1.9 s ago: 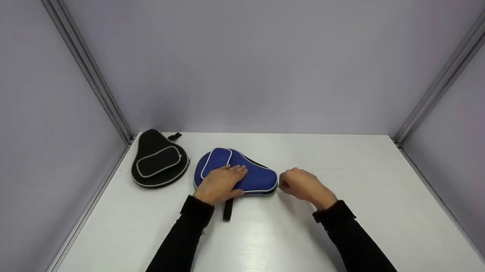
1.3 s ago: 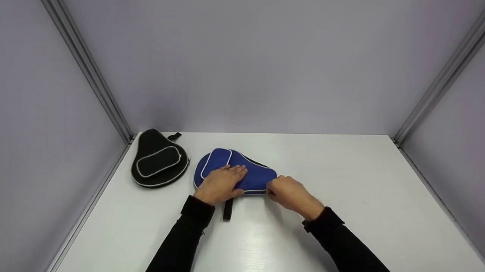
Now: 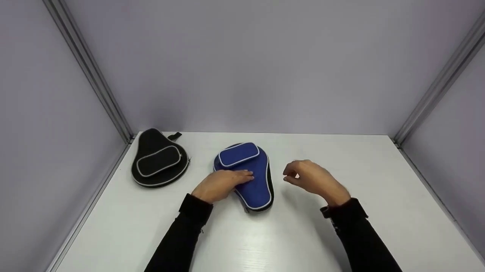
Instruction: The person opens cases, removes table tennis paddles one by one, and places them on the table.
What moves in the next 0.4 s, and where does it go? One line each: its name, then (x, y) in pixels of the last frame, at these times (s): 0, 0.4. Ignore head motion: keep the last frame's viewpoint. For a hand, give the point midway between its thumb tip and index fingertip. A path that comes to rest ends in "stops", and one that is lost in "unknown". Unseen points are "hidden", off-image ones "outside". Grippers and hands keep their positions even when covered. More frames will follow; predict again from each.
left hand: (245, 180) (256, 182)

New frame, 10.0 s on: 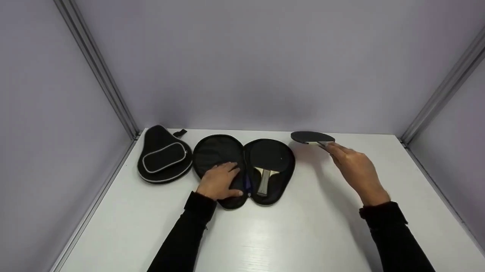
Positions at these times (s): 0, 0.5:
black table tennis paddle: (314, 139) (337, 136)
right hand: (328, 150) (352, 153)

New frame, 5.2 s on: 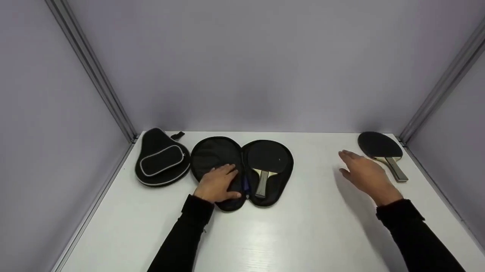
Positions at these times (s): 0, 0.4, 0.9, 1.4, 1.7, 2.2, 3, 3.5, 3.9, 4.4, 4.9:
black table tennis paddle: (268, 163) (268, 163) (268, 163) (268, 163) (268, 163) (269, 162) (269, 160) (270, 156) (272, 153) (277, 150) (283, 147)
right hand: (340, 161) (319, 165) (298, 172) (281, 179) (272, 184) (260, 191) (263, 190) (267, 178) (275, 166) (287, 157) (298, 156)

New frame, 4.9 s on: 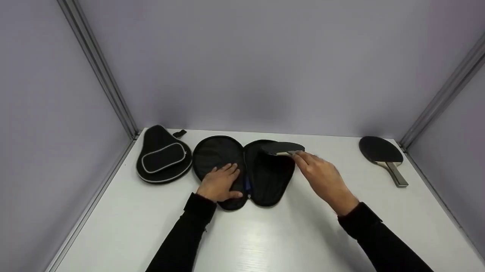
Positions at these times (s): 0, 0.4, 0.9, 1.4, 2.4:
black table tennis paddle: (285, 149) (297, 145) (315, 141) (329, 142) (342, 149)
right hand: (300, 158) (312, 156) (328, 152) (338, 156) (349, 161)

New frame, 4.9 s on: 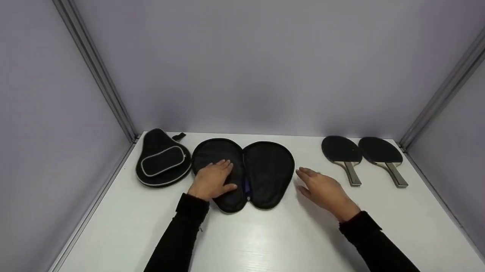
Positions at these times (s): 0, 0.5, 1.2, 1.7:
left hand: (234, 174) (219, 156) (200, 155) (203, 147)
right hand: (299, 178) (286, 185) (284, 192) (285, 194)

